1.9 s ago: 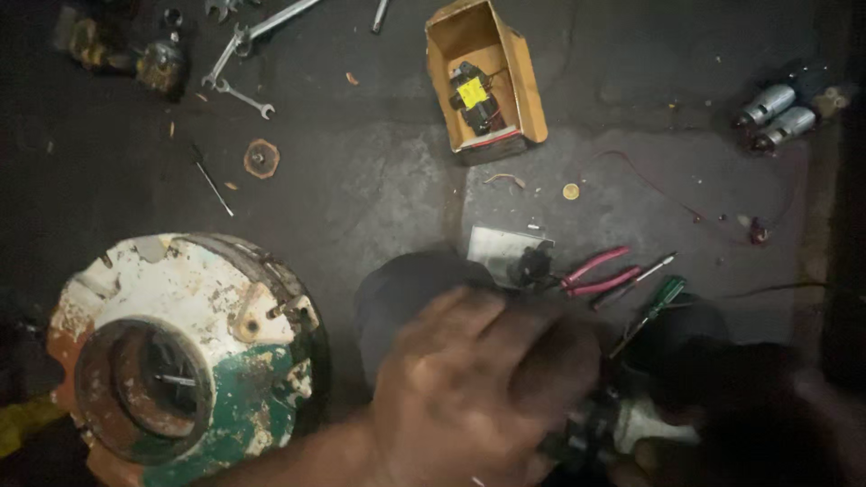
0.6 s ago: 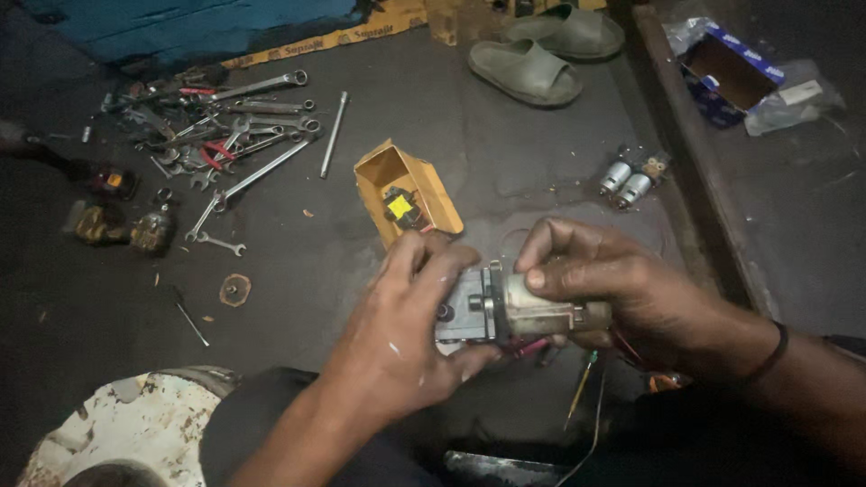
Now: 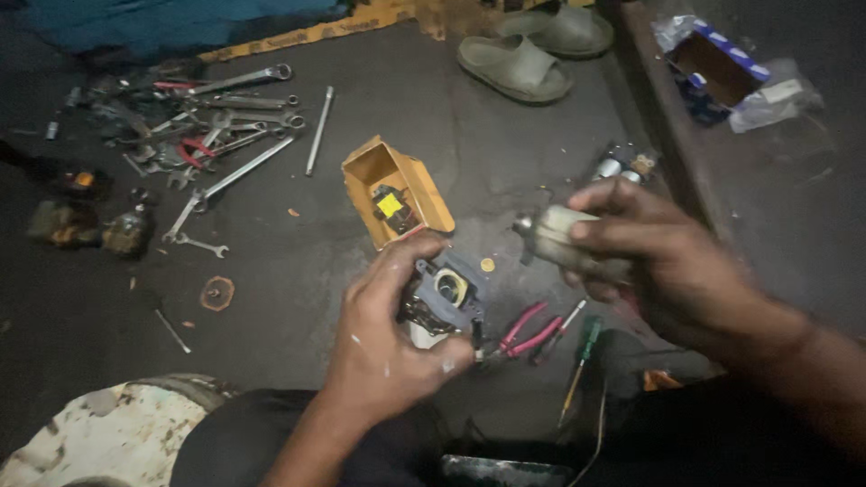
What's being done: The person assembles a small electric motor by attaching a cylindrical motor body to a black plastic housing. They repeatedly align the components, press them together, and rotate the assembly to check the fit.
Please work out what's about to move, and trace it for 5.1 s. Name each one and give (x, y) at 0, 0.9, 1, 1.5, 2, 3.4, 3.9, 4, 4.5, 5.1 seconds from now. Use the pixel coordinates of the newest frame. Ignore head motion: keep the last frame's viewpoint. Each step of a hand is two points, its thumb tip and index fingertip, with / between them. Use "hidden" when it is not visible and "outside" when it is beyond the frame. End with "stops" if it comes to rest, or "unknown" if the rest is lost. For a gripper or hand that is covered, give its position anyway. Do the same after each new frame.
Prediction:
cylindrical metal motor body: (571, 241) (527, 264) (568, 246) (664, 288) (645, 278) (642, 273) (633, 276) (629, 277) (628, 279) (621, 280)
black plastic housing: (444, 295) (446, 360) (452, 353) (482, 310) (481, 295) (490, 292) (497, 290) (495, 290) (492, 284) (509, 288)
left hand: (463, 339)/(440, 243) (495, 380)/(462, 295) (505, 372)/(463, 285) (521, 336)/(474, 248) (503, 337)/(491, 245) (527, 333)/(503, 244) (537, 329)/(516, 247) (543, 331)/(517, 243) (542, 320)/(507, 239) (539, 318)/(511, 238)
right hand: (583, 231)/(574, 215) (542, 264)/(542, 248) (592, 254)/(585, 229) (690, 300)/(662, 249) (679, 277)/(648, 245) (683, 261)/(645, 237) (670, 268)/(639, 245) (673, 277)/(639, 250) (668, 276)/(634, 258) (641, 282)/(620, 256)

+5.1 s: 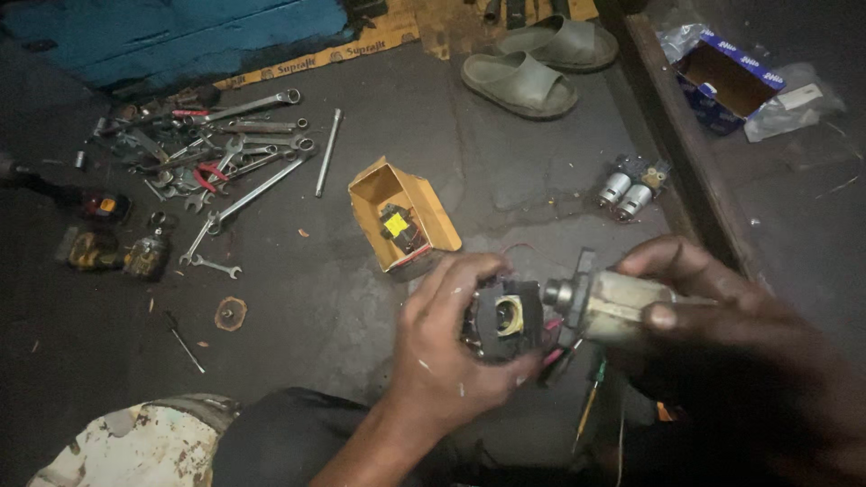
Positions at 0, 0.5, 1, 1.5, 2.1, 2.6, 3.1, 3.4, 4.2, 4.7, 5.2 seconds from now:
cylindrical metal motor body: (625, 307) (594, 331) (580, 335) (571, 351) (571, 346) (566, 342) (557, 323) (500, 279) (385, 256) (407, 250) (500, 260)
black plastic housing: (503, 319) (517, 332) (516, 332) (516, 351) (506, 347) (508, 342) (491, 338) (466, 329) (423, 346) (433, 332) (464, 304)
left hand: (536, 350)/(503, 268) (521, 351)/(513, 276) (531, 358)/(512, 279) (534, 374)/(514, 308) (517, 380)/(500, 307) (520, 391)/(506, 294) (543, 375)/(519, 291) (512, 331)/(500, 279) (405, 294)/(421, 279) (429, 284)/(437, 272) (516, 311)/(489, 258)
right hand: (645, 311)/(625, 281) (604, 333)/(606, 304) (577, 361)/(578, 310) (568, 382)/(554, 335) (575, 344)/(570, 319) (563, 333)/(559, 318) (586, 257)/(550, 268) (648, 205)/(572, 239) (543, 359)/(552, 344) (480, 278)/(485, 258) (555, 273)/(552, 175)

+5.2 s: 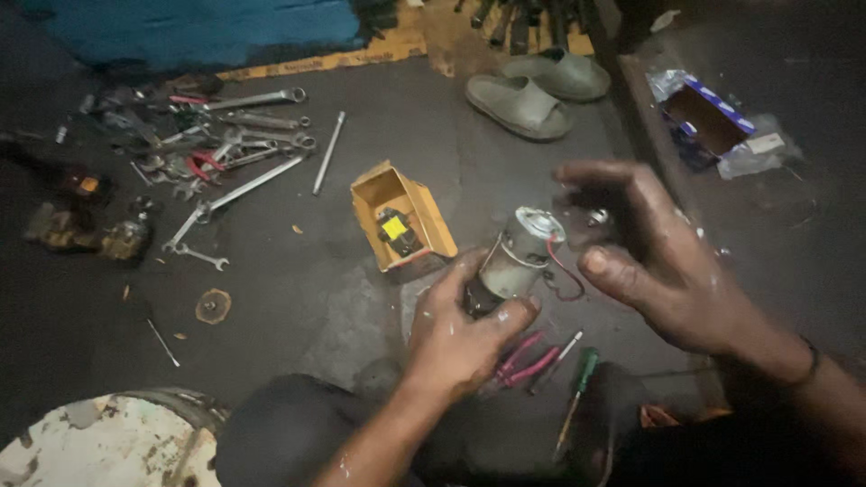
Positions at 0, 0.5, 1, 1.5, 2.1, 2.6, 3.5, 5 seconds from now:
cylindrical metal motor body: (518, 257) (590, 309) (616, 291) (594, 304) (544, 323) (532, 315) (529, 316) (506, 378)
black plastic housing: (480, 298) (530, 303) (536, 264) (520, 259) (508, 280) (501, 284) (489, 289) (452, 365)
left hand: (534, 304)/(504, 256) (565, 351)/(570, 268) (560, 316)/(591, 181) (470, 134)/(506, 188) (516, 213)/(513, 207) (504, 219)/(485, 209) (487, 220)/(463, 213) (411, 296)/(392, 294)
right hand: (581, 266)/(577, 180) (567, 361)/(551, 263) (593, 337)/(582, 260) (556, 360)/(530, 289) (517, 366)/(518, 337) (510, 351)/(513, 305) (500, 371)/(488, 324) (510, 435)/(511, 417)

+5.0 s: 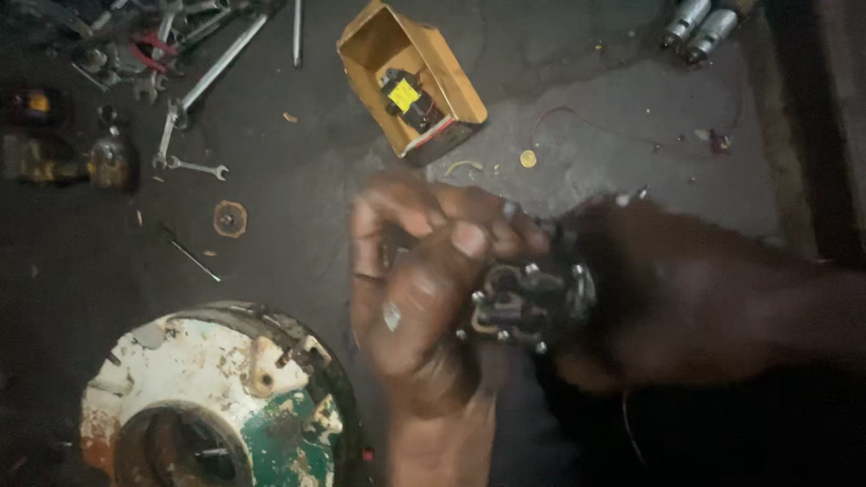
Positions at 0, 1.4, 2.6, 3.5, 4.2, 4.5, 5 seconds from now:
cylindrical metal motor body: (582, 291) (620, 231) (657, 182) (677, 60) (555, 82) (544, 57) (553, 58)
black plastic housing: (521, 300) (535, 201) (569, 155) (484, 31) (455, 8) outside (464, 2)
left hand: (459, 237)/(429, 232) (520, 169)/(514, 110) (573, 101)/(593, 114) outside outside outside outside
right hand: (595, 360)/(590, 334) (602, 291)/(569, 175) (646, 241)/(657, 110) (677, 73)/(627, 54) (536, 103)/(533, 62) (529, 66)/(507, 51) (544, 57)/(519, 73)

